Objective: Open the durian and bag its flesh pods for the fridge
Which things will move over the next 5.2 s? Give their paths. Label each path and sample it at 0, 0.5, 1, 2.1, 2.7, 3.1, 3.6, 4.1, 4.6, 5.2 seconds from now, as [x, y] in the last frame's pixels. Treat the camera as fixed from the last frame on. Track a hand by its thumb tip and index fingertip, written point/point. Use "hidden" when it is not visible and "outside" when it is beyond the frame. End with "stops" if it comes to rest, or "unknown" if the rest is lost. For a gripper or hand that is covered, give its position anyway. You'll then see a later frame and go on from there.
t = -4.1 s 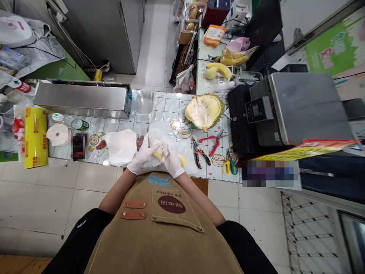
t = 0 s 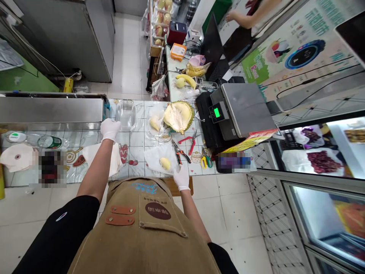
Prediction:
spiky durian husk section: [179, 116] [179, 116] [179, 116] [179, 116] [179, 116] [179, 116] [179, 116] [179, 116] [179, 117] [181, 129]
plump yellow durian pod: [155, 123] [155, 123] [155, 123] [155, 123] [155, 123] [152, 123] [143, 108] stops
small yellow durian pod: [165, 163] [165, 163] [165, 163] [165, 169] [138, 157] [137, 154] [143, 147] [146, 142] stops
pointed yellow durian pod: [169, 115] [169, 115] [169, 115] [169, 115] [169, 115] [169, 115] [169, 115] [169, 115] [169, 117] [170, 129]
long yellow durian pod: [186, 113] [186, 113] [186, 113] [186, 113] [186, 113] [186, 113] [186, 113] [186, 113] [186, 112] [187, 123]
white wrapping paper sheet: [156, 119] [156, 119] [156, 119] [156, 119] [156, 119] [153, 117] [142, 102] stops
white wrapping paper sheet: [159, 159] [159, 159] [159, 159] [164, 171] [142, 155] [138, 149] [144, 141] [147, 136] stops
clear plastic tray: [157, 128] [157, 128] [157, 128] [157, 128] [157, 128] [154, 126] [143, 111] stops
clear plastic tray: [127, 115] [127, 118] [139, 165] hidden [143, 156] [143, 153] [150, 147] [153, 144] stops
left hand: [119, 126]/[118, 126] [124, 131]/[123, 132] [140, 157]/[136, 159] [156, 167]/[153, 163] [134, 152]/[133, 148] [135, 156]/[128, 145] [142, 146]/[139, 136] [118, 152]/[118, 150] [119, 157]/[120, 155] [96, 165]/[88, 162]
right hand: [174, 169]/[177, 166] [171, 166]/[172, 166] [170, 165]/[174, 170] [170, 166]/[172, 170] [152, 145]/[156, 143] [152, 127]/[156, 126] [156, 129]/[158, 128] [188, 129]/[195, 128] [183, 126]/[188, 123] [191, 139]/[189, 136]

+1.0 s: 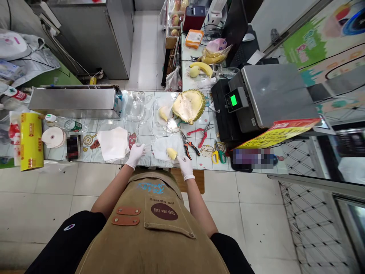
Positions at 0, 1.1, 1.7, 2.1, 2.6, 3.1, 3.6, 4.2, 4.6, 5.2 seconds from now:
spiky durian husk section: [189, 106] [189, 106] [189, 106] [189, 106] [189, 106] [189, 106] [189, 107] [189, 118] [156, 133] [149, 131]
plump yellow durian pod: [164, 113] [164, 113] [164, 113] [161, 113] [152, 98] stops
small yellow durian pod: [171, 154] [165, 153] [146, 142] [149, 141] [157, 138] [170, 128] stops
pointed yellow durian pod: [179, 105] [179, 105] [179, 105] [179, 105] [179, 105] [179, 105] [178, 107] [177, 119] [144, 134] [139, 131]
long yellow durian pod: [196, 102] [196, 102] [196, 102] [196, 102] [196, 102] [196, 102] [197, 101] [196, 111] [165, 124] [156, 125]
white wrapping paper sheet: [165, 109] [165, 109] [165, 109] [161, 107] [151, 92] stops
white wrapping paper sheet: [165, 149] [165, 155] [149, 140] [148, 136] [157, 131] [169, 122] stops
white wrapping paper sheet: hidden hidden hidden hidden hidden hidden hidden [117, 144] [114, 144] [106, 140]
clear plastic tray: [167, 119] [167, 119] [167, 119] [163, 117] [152, 101] stops
clear plastic tray: [145, 152] hidden [149, 144] [150, 142] [157, 137] [160, 133] stops
left hand: [147, 145]/[143, 147] [160, 153]/[157, 149] [141, 139]/[140, 136] [142, 143]/[136, 133] [150, 135]/[147, 126] [126, 137]/[126, 136] [126, 141]/[128, 140] [108, 149]/[102, 146] [104, 147]/[103, 149] [94, 147]/[97, 144]
right hand: [176, 155]/[180, 160] [174, 154]/[176, 158] [159, 134]/[163, 133] [161, 117]/[165, 116] [164, 119]/[167, 119] [198, 119]/[206, 118] [193, 116]/[199, 114] [199, 129]/[199, 126] [169, 144]/[167, 136] [158, 142]/[158, 135]

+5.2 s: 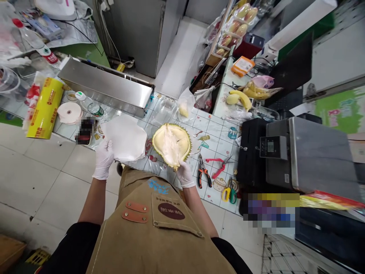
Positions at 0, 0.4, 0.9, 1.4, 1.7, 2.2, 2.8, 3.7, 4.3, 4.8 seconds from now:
spiky durian husk section: [172, 145] [176, 144] [175, 144] [177, 145] [177, 146] [175, 148] [173, 153] [169, 156] stops
pointed yellow durian pod: [160, 140] [163, 139] [160, 135] [162, 137] [163, 139] [157, 141] [149, 142] [161, 145] [177, 142] [174, 140]
white wrapping paper sheet: [124, 137] [132, 124] [151, 128] [156, 133] [158, 132] [156, 138] [154, 147] [150, 144] [153, 143] [159, 138]
left hand: [111, 141]/[113, 138] [144, 143]/[144, 133] [161, 139]/[155, 128] [166, 141]/[160, 128] [164, 140]/[166, 133] [163, 145]/[164, 141] [141, 133]/[156, 134] [139, 139]/[155, 139] [148, 141]/[155, 142] unknown
right hand: [178, 160]/[179, 152] [179, 161]/[184, 151] [173, 161]/[180, 153] [172, 162]/[181, 154] [171, 162]/[179, 156] [172, 164]/[178, 158] [169, 166]/[175, 157] [156, 155]/[164, 139] [181, 145]/[175, 140] [184, 143]/[174, 135]

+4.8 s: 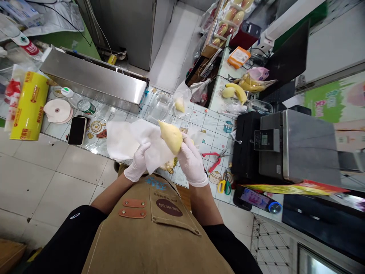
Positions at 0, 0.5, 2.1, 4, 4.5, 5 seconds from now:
spiky durian husk section: [169, 163] [169, 163] [169, 163] [185, 142] [179, 142] [178, 143]
pointed yellow durian pod: [171, 137] [154, 138] [162, 110] [313, 150] [255, 122] [209, 120]
white wrapping paper sheet: [155, 136] [162, 130] [164, 106] [323, 149] [258, 120] [211, 119]
clear plastic tray: [160, 107] [160, 107] [161, 110] [311, 152] [252, 124] [208, 122]
right hand: [182, 141]/[172, 132] [167, 143]/[170, 131] [166, 113]/[167, 113] [318, 152]/[310, 151] [248, 134]/[254, 134] [213, 129]/[216, 128]

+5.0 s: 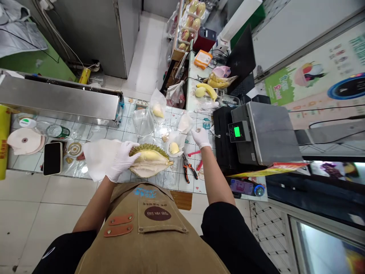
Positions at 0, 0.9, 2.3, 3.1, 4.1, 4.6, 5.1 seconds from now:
spiky durian husk section: [149, 161] [152, 156] [149, 156] [149, 156] [164, 163] [163, 163] [159, 160]
long yellow durian pod: [151, 155] [156, 152] [149, 151] [149, 150] hidden hidden [160, 153]
white wrapping paper sheet: hidden hidden [105, 157] [105, 163] [140, 156] [140, 156] [131, 162]
white wrapping paper sheet: hidden hidden hidden hidden [136, 156] [136, 157] [92, 154]
left hand: [138, 153]/[139, 146] [149, 165]/[154, 151] [118, 168]/[120, 169] [114, 169]/[112, 173] [159, 173]/[155, 164] [153, 170]/[159, 161] [88, 180]/[78, 162]
right hand: [191, 131]/[193, 129] [163, 165]/[166, 161] [157, 173]/[160, 164] [153, 170]/[157, 162] [158, 170]/[164, 161] stops

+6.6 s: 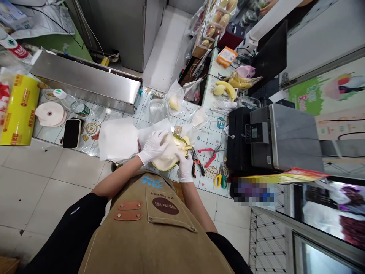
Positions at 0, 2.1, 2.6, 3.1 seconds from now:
spiky durian husk section: [171, 153] [171, 92] [164, 98] [182, 133]
long yellow durian pod: [167, 141] hidden hidden [168, 112]
white wrapping paper sheet: [156, 135] [132, 89] [146, 106] [155, 116]
left hand: [167, 142]/[167, 132] [177, 161]/[180, 137] unknown
right hand: [176, 152]/[181, 153] [148, 98]/[187, 92] [146, 108]/[179, 100] [183, 116]/[202, 119]

